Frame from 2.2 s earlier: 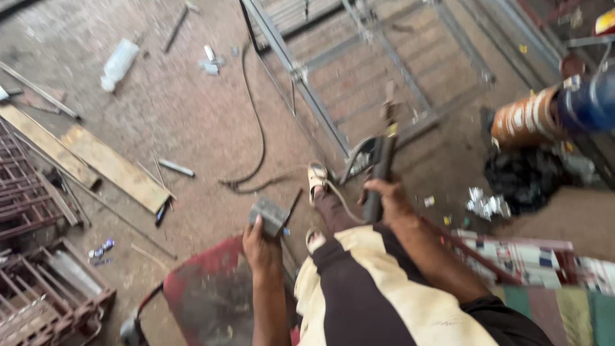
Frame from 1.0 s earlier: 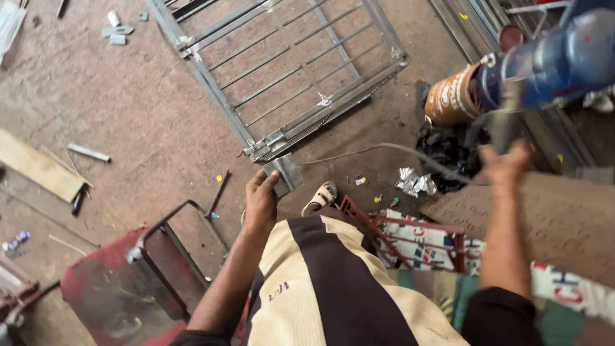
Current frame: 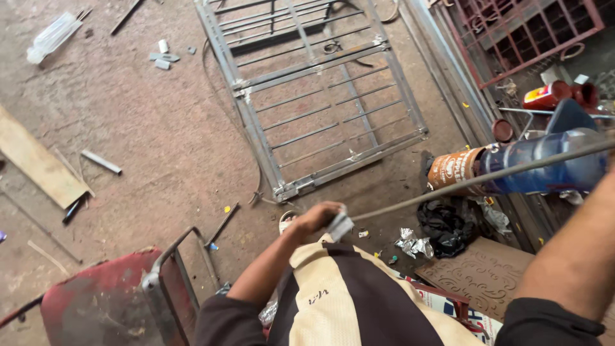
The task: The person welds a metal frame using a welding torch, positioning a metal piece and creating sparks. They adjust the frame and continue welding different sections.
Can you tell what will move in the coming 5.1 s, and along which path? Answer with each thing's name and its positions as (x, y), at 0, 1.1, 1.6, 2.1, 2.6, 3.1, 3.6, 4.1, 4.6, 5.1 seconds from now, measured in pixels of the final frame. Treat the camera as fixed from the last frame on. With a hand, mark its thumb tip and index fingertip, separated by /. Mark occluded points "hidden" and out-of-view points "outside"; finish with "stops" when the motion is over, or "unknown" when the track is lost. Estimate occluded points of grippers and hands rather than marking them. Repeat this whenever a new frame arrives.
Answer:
welding electrode holder with cable: hidden (447, 89) (350, 98) (498, 127) (550, 231) (528, 192) (494, 164) (502, 139) stops
steel hinge: (339, 225) hidden hidden (204, 290) (310, 224) (344, 215) (421, 188) (437, 179) (469, 189) (465, 188)
left hand: (339, 212)/(344, 214) outside outside (198, 280)/(197, 274) (316, 217)/(311, 222) (345, 198)/(347, 205) (422, 186)/(416, 185) (441, 177)/(432, 178) (474, 189)/(464, 188) (471, 186)/(461, 187)
right hand: (567, 122)/(545, 119) (442, 90)/(432, 94) (352, 111)/(341, 114) (494, 132)/(486, 132) (548, 228)/(539, 225) (517, 190)/(517, 192) (489, 165)/(491, 164) (500, 139)/(499, 137) (497, 138)/(496, 136) (496, 139)/(490, 134)

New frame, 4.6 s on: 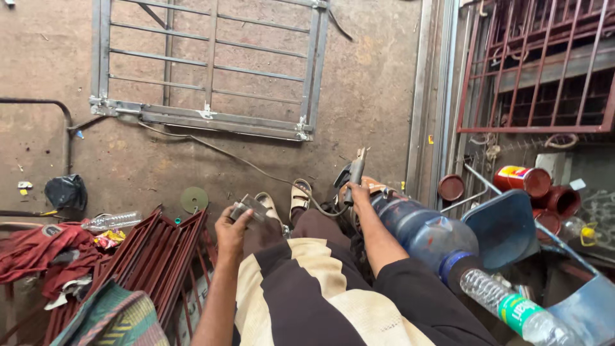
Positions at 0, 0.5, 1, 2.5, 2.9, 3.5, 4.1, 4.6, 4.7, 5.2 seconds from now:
welding electrode holder with cable: (356, 175) (336, 179) (320, 169) (328, 144) stops
steel hinge: (248, 210) (257, 208) (265, 158) (282, 118) (283, 116) (282, 123) (278, 128) stops
left hand: (250, 212)/(246, 206) (261, 209)/(257, 205) (264, 155)/(254, 139) (276, 109)/(276, 104) (276, 109)/(276, 105) (275, 114)/(273, 110) (282, 141)/(274, 113) (280, 138)/(277, 119) (280, 139)/(278, 120) (277, 143)/(271, 115)
right hand: (344, 177)/(348, 175) (325, 175)/(331, 167) (311, 149)/(325, 145) (326, 131)/(327, 127) (281, 135)/(283, 124) (282, 169)/(282, 165) (287, 162)/(289, 157) (281, 162)/(283, 158) (281, 162)/(283, 157) (291, 153)/(293, 148)

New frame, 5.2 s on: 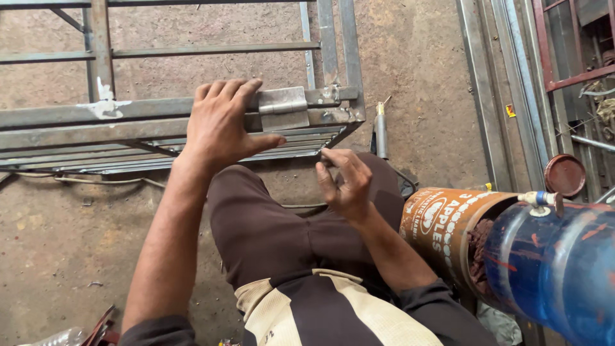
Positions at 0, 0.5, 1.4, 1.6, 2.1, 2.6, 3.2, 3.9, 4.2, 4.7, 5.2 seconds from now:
left hand: (283, 144)/(257, 77) (276, 137)/(261, 85) (275, 135)/(262, 85) (275, 135)/(265, 84) (276, 139)/(265, 85) (274, 138)/(262, 86) (268, 137)/(255, 92) (264, 135)/(256, 89) (264, 139)/(257, 93) (266, 139)/(257, 90) (263, 128)/(246, 67)
right hand: (320, 162)/(324, 149) (291, 141)/(297, 116) (296, 133)/(317, 104) (294, 130)/(315, 95) (294, 134)/(311, 97) (293, 132)/(312, 96) (288, 133)/(302, 96) (297, 132)/(303, 102) stops

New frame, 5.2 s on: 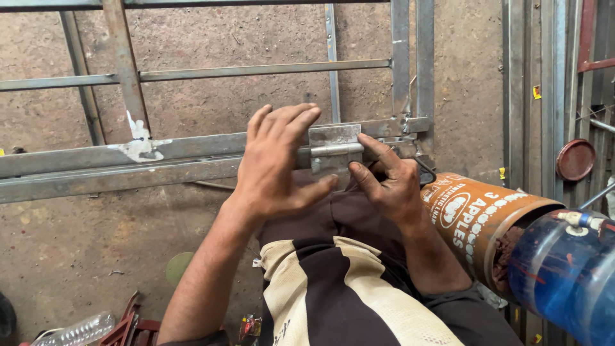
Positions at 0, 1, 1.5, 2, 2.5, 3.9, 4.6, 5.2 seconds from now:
welding electrode holder with cable: hidden hidden hidden hidden hidden (517, 168) (437, 199) (442, 202)
left hand: (328, 178)/(313, 113) (322, 163)/(307, 149) (323, 158)/(318, 148) (324, 158)/(321, 142) (323, 157)/(322, 142) (325, 160)/(324, 148) stops
right hand: (352, 166)/(362, 134) (353, 173)/(375, 129) (352, 169)/(367, 134) (351, 168)/(365, 135) (415, 169)/(428, 140) (544, 240)/(546, 206) (468, 267)/(486, 237) (477, 273)/(493, 239)

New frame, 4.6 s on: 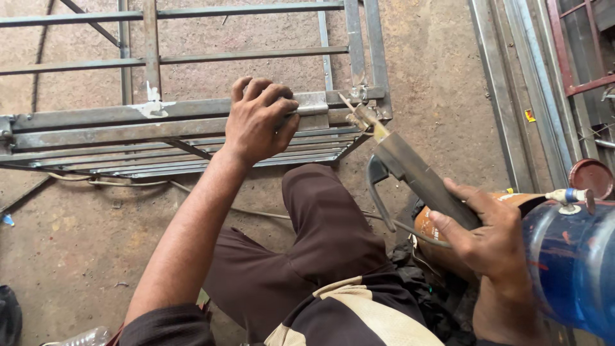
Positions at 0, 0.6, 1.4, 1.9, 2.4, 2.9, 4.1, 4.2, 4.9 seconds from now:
welding electrode holder with cable: (408, 165) (411, 165) (410, 176) (414, 163) (401, 169) (400, 169) (412, 178) (419, 169) (467, 111)
left hand: (295, 117)/(293, 108) (295, 119)/(293, 108) (294, 117)/(289, 111) (297, 115)/(294, 106) (294, 118)/(293, 108) (293, 116)/(294, 106) (287, 119)/(286, 109) (289, 115)/(289, 107) (297, 136)/(291, 105)
right hand: (435, 213)/(448, 182) (441, 213)/(452, 178) (429, 222)/(443, 192) (436, 209)/(442, 182) (424, 212)/(427, 184) (422, 210)/(426, 182) (442, 199)/(431, 176) (450, 192)/(445, 166) (473, 162)/(484, 139)

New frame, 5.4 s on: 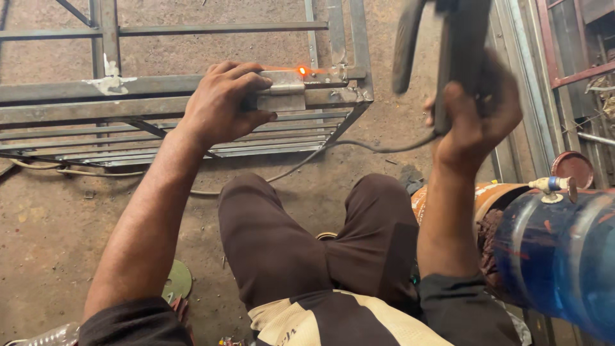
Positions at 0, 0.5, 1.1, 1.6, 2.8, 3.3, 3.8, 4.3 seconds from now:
welding electrode holder with cable: (461, 43) (430, 149) (415, 184) (400, 183) (380, 178) stops
left hand: (271, 119)/(267, 84) (276, 118)/(266, 84) (269, 118)/(253, 68) (260, 112)/(266, 105) (262, 110)/(266, 108) (261, 111)/(266, 108) (268, 111)/(261, 121) (268, 114)/(259, 122)
right hand: (456, 84)/(481, 48) (444, 200)/(450, 167) (438, 236)/(437, 204) (422, 231)/(423, 201) (404, 221)/(407, 194) (403, 223)/(403, 194) (404, 222)/(405, 193) (407, 222)/(404, 189)

